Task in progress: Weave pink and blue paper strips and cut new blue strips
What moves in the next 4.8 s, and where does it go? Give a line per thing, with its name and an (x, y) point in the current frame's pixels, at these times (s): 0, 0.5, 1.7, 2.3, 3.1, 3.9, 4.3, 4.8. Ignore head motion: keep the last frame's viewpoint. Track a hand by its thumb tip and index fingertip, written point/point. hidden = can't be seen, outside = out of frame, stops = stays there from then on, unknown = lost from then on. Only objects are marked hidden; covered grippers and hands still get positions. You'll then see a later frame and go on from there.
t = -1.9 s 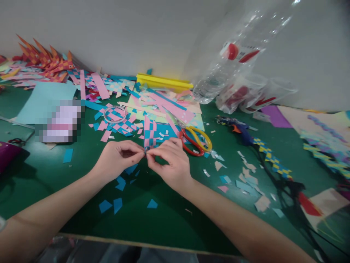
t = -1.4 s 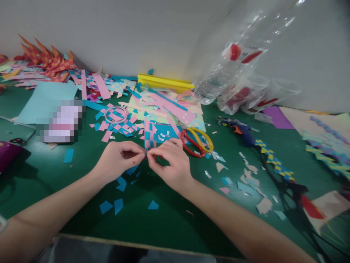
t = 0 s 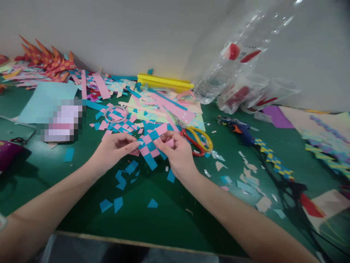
pink and blue woven paper piece: (151, 142) (146, 151) (140, 161) (139, 165) stops
left hand: (140, 143)/(138, 146) (137, 141)/(136, 147) (146, 150)/(146, 151) (146, 154)/(145, 158) (145, 155)/(144, 158) stops
right hand: (155, 141)/(160, 137) (156, 141)/(156, 138) (150, 151)/(145, 151) (150, 150)/(148, 155) (149, 151)/(148, 154) (152, 151)/(148, 154) (149, 152)/(146, 154) (148, 153)/(145, 156)

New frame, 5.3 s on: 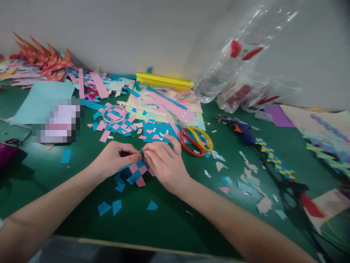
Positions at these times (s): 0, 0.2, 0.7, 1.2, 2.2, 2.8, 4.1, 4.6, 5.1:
pink and blue woven paper piece: (138, 169) (138, 170) (138, 170) (142, 169) (137, 169) (137, 169) (136, 170) (141, 161) (136, 153)
left hand: (144, 157)/(141, 162) (144, 156)/(142, 161) (144, 158)/(142, 162) (145, 158)/(144, 160) (142, 158)/(145, 157) (142, 157)/(144, 156) (142, 159)/(143, 161) (139, 157)/(149, 165) (145, 162)/(142, 161)
right hand: (148, 155)/(143, 157) (148, 154)/(143, 158) (150, 153)/(143, 155) (154, 149)/(148, 150) (148, 153)/(148, 159) (147, 154)/(148, 159) (149, 155)/(150, 162) (155, 150)/(155, 155) (151, 151)/(152, 156)

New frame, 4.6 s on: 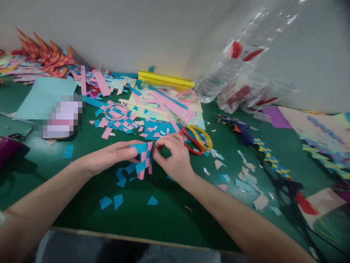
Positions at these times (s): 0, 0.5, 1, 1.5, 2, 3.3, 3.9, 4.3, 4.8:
pink and blue woven paper piece: (143, 156) (138, 149) (138, 151) (137, 152) (137, 153) (137, 146) (139, 152) (138, 154) (140, 149)
left hand: (142, 152)/(151, 161) (147, 157)/(143, 158) (143, 153)/(138, 155) (141, 153)/(137, 153) (139, 153)/(135, 149) (139, 145)/(134, 145) (141, 153)/(136, 154) (141, 152)/(135, 160) (141, 148)/(138, 152)
right hand: (156, 147)/(156, 152) (152, 147)/(153, 152) (153, 147)/(152, 150) (155, 148)/(154, 153) (158, 144)/(156, 149) (162, 136)/(155, 133) (150, 150)/(151, 144) (151, 149)/(149, 150) (151, 150)/(154, 137)

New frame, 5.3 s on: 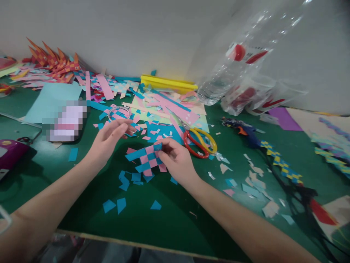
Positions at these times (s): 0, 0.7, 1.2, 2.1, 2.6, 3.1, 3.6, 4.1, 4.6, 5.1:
pink and blue woven paper piece: (147, 159) (140, 169) stops
left hand: (128, 126)/(134, 124) (111, 123)/(115, 113) (113, 121)/(116, 123) (113, 116)/(118, 116) (117, 112)/(123, 110) (122, 100)/(131, 97) (126, 99)/(133, 94) (128, 94)/(129, 93) (139, 100)/(139, 101) (149, 137)/(148, 145)
right hand: (157, 151)/(154, 146) (149, 159)/(141, 157) (149, 159)/(143, 160) (150, 158)/(143, 160) (151, 158)/(143, 160) (150, 157)/(142, 159) (150, 157)/(143, 158) (151, 156)/(143, 157) (156, 152)/(149, 148) (160, 152)/(163, 139)

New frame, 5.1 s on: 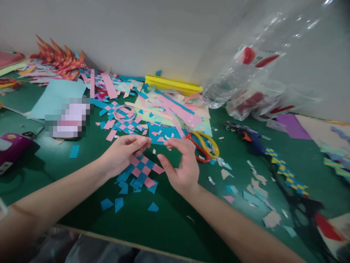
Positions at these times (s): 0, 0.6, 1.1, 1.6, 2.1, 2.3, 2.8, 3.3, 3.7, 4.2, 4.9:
left hand: (150, 139)/(149, 146) (154, 159)/(152, 163) (153, 157)/(150, 162) (148, 147)/(148, 151) (148, 149)/(149, 150) (149, 151)/(148, 155) (149, 152)/(148, 161) (143, 161)/(141, 151) (141, 163)/(137, 154) (146, 156)/(143, 148) (148, 153)/(143, 152)
right hand: (161, 154)/(164, 141) (155, 162)/(150, 159) (154, 157)/(152, 160) (163, 146)/(162, 152) (156, 148)/(161, 155) (154, 153)/(154, 152) (154, 153)/(152, 157) (163, 147)/(163, 150) (156, 152)/(155, 157) (154, 156)/(154, 161) (153, 160)/(152, 165)

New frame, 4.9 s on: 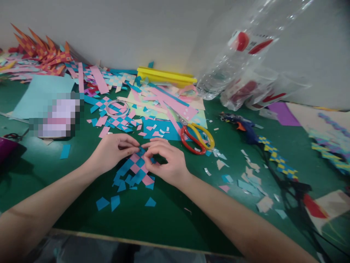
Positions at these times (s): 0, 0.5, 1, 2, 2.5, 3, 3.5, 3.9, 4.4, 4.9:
pink and blue woven paper piece: (137, 167) (137, 170) (135, 167) (135, 158) (135, 166) (138, 167) stops
right hand: (147, 156)/(147, 161) (145, 155)/(146, 161) (144, 155)/(144, 159) (117, 199)/(114, 178) (141, 156)/(142, 158) (145, 149)/(142, 149) (144, 150)/(142, 147) (144, 149)/(143, 146) (147, 147)/(145, 151) (144, 150)/(145, 150)

